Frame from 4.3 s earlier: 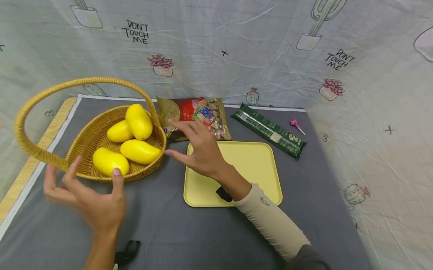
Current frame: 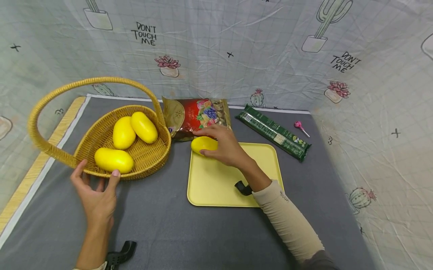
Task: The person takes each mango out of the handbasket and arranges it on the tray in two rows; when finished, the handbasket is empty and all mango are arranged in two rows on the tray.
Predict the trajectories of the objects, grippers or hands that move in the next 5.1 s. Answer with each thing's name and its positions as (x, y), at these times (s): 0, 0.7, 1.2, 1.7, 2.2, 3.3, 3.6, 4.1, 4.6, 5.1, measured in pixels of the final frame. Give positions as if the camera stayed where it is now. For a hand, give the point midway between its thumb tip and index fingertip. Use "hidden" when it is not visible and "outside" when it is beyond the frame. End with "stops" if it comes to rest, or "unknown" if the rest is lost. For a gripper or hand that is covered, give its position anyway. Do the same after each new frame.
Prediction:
yellow mango: (114, 160) (114, 160) (114, 160) (112, 161) (118, 152) (188, 140) (213, 141) (242, 145) (252, 149) (252, 149)
right hand: (195, 143) (131, 151) (108, 157) (107, 161) (115, 153) (190, 142) (216, 143) (246, 146) (256, 149) (244, 140)

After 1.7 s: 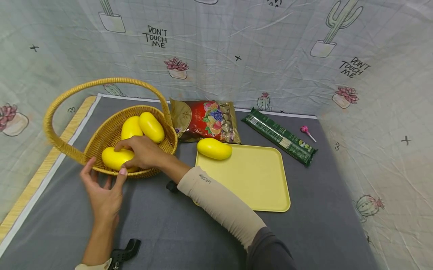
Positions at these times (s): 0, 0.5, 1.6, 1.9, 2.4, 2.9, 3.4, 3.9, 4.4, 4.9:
yellow mango: (120, 159) (126, 151) (194, 141) (219, 142) (248, 147) (258, 151) stops
right hand: (116, 159) (124, 152) (197, 143) (222, 144) (251, 149) (262, 152) (250, 143) (200, 133) (156, 131) (139, 127)

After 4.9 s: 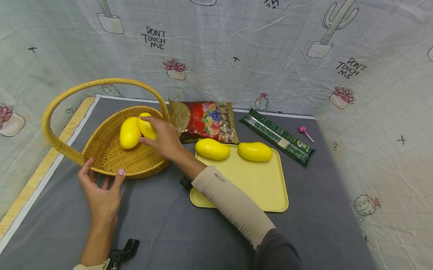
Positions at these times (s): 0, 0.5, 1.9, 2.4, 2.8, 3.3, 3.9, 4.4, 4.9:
yellow mango: (149, 127) (147, 130) (155, 139) (188, 149) (206, 165) (210, 172) (212, 173) (213, 174) (215, 176)
right hand: (137, 128) (138, 128) (150, 140) (184, 149) (202, 165) (204, 173) (200, 170) (162, 156) (126, 144)

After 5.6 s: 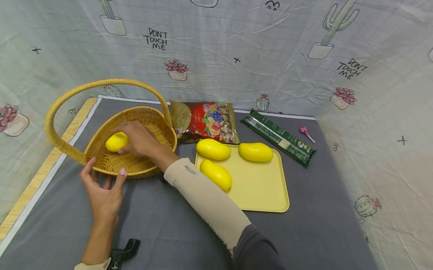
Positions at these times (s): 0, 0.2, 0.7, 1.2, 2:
yellow mango: (122, 140) (122, 141) (124, 147) (131, 147) (195, 153)
right hand: (112, 142) (112, 144) (117, 148) (126, 148) (191, 155)

